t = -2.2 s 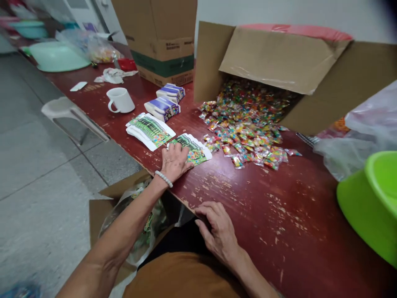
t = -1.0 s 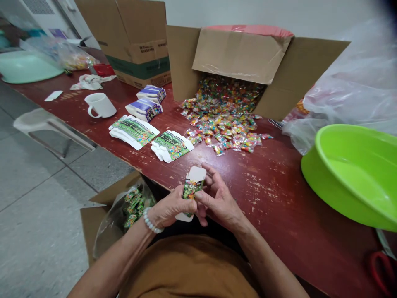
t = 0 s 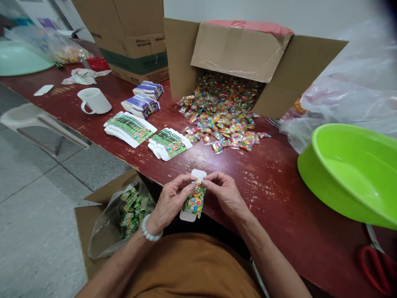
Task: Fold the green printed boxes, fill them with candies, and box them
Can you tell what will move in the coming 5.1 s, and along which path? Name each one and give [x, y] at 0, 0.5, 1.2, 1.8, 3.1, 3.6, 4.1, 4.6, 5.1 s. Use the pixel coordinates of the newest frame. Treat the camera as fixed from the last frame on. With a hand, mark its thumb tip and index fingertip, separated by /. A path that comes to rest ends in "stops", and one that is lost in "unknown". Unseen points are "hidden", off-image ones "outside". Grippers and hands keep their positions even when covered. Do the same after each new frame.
green printed candy box: [194, 199] [191, 204] [191, 200] [187, 226] [177, 207] [178, 213] [178, 213] [156, 207] hidden
left hand: [197, 186]/[198, 182] [191, 180]/[203, 182] [192, 178]/[205, 179] [188, 197]/[195, 199] [186, 213]/[188, 199] [181, 192]/[187, 189] [176, 184]/[194, 185] [153, 192]/[163, 186] [120, 179]/[121, 171]
right hand: [202, 182]/[205, 181] [200, 186]/[200, 193] [197, 180]/[200, 186] [210, 155]/[210, 144] [186, 196]/[182, 199] [185, 195]/[184, 197] [184, 197]/[185, 201] [185, 212]/[196, 177] [197, 198]/[200, 183]

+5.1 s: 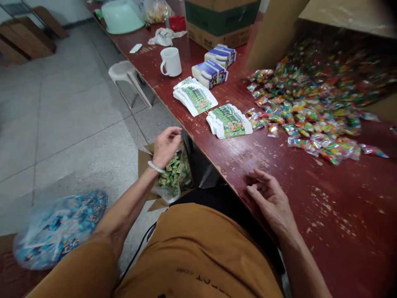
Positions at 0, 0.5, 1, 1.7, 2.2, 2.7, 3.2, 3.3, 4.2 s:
green printed candy box: [231, 121] [228, 121] [238, 144] [245, 185] [249, 182] [243, 194] [239, 191] stops
left hand: [178, 138]/[180, 132] [225, 132]/[223, 123] [237, 145]/[225, 145] [261, 208]/[256, 204] [256, 185]/[243, 161] [255, 185]/[251, 179] [246, 166]/[258, 185] [248, 166]/[259, 186] [251, 169]/[257, 174]
right hand: [248, 187]/[253, 173] [251, 185]/[250, 176] [268, 171]/[273, 160] [255, 188]/[256, 163] [261, 178]/[269, 168] [259, 180]/[258, 173] [258, 178]/[251, 181] [254, 178]/[251, 177] [255, 177]/[255, 183]

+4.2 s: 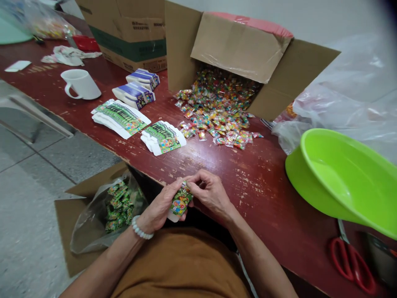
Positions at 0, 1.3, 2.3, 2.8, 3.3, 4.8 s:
green printed candy box: [181, 201] [166, 203] [179, 196] [176, 222] [167, 224] hidden
left hand: [184, 178]/[195, 179] [173, 203]/[177, 194] [189, 198]/[192, 184] [180, 203]/[186, 204] [166, 196]/[185, 198] [163, 154]/[160, 142]
right hand: [187, 184]/[190, 189] [230, 152]/[226, 152] [187, 181]/[186, 180] [182, 207]/[183, 200] [176, 210]/[178, 208] [171, 208]/[165, 191]

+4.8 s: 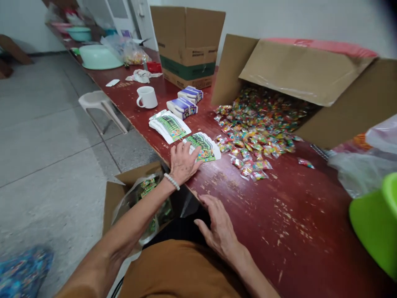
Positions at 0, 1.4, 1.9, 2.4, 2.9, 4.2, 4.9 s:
green printed candy box: [202, 148] [207, 205] [209, 203] [222, 194] [213, 211] [210, 213] [181, 222]
left hand: [201, 162]/[200, 150] [212, 222]/[224, 217] [224, 230]/[227, 227] [226, 202]/[218, 180] [222, 198]/[221, 201] [225, 194]/[224, 189] [193, 232]/[195, 222]
right hand: [202, 219]/[199, 199] [222, 191]/[219, 183] [221, 210]/[218, 183] [231, 196]/[229, 186] [230, 197]/[230, 201] [228, 197]/[223, 189] [254, 174]/[257, 175]

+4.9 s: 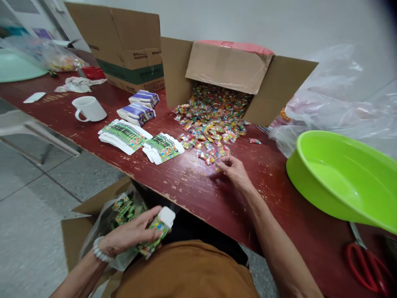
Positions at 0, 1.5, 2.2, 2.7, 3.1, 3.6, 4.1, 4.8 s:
green printed candy box: [156, 232] [177, 219] [175, 214] [131, 227] hidden hidden hidden hidden
green printed candy box: [165, 147] [165, 147] [165, 147] [165, 147] [165, 147] [165, 148] [163, 147] [178, 214]
left hand: [166, 236]/[170, 226] [171, 187]/[189, 186] [177, 188]/[186, 185] [123, 210]/[130, 207] [162, 165]/[159, 156] [168, 157]/[162, 151] [168, 155]/[160, 151] [179, 227]/[195, 222]
right hand: [215, 163]/[218, 163] [183, 200]/[183, 204] [177, 231]/[174, 193] [161, 239]/[163, 199] [182, 203]/[177, 193] [184, 202]/[178, 193] [184, 203]/[177, 196] [181, 197]/[180, 176]

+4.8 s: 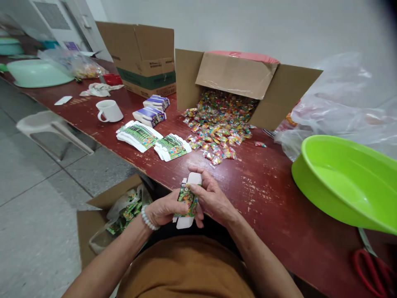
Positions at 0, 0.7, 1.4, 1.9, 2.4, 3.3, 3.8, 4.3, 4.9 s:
green printed candy box: [188, 200] [196, 185] [194, 200] [192, 195] [190, 200] [170, 207] [184, 202] stops
small clear candy packet: [216, 160] [216, 160] [216, 160] [216, 160] [216, 160] [205, 170] hidden hidden hidden
left hand: [189, 209]/[202, 210] [199, 188]/[190, 174] [197, 186]/[192, 178] [191, 176]/[203, 184] [192, 180]/[198, 179] [178, 209]/[180, 203] [191, 194]/[192, 190] [188, 183]/[193, 183] [184, 178]/[197, 178]
right hand: [190, 186]/[189, 169] [201, 179]/[200, 175] [200, 182]/[200, 182] [196, 181]/[199, 183] [194, 189]/[194, 192] [209, 164]/[211, 164] [193, 188]/[191, 190] [190, 187]/[191, 190] [187, 186]/[189, 191]

